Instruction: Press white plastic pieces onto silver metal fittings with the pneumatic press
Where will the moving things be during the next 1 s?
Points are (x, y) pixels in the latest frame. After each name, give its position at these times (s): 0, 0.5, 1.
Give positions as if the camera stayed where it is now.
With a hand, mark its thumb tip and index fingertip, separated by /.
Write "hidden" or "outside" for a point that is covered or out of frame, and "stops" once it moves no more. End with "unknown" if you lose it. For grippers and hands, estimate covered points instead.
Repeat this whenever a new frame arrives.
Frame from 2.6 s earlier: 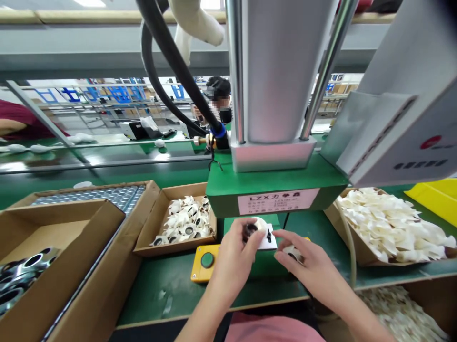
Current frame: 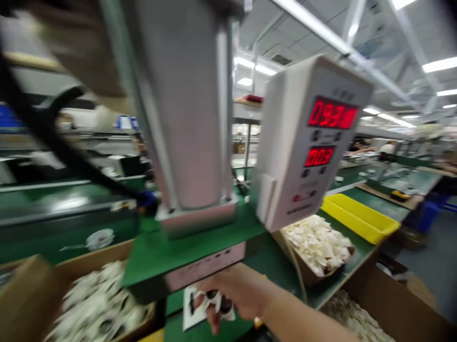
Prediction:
white plastic piece: (214, 302) (139, 294) hidden
silver metal fitting: (224, 306) (113, 301) hidden
right hand: (199, 289)/(198, 294) (84, 330)/(102, 297) outside/(142, 338)

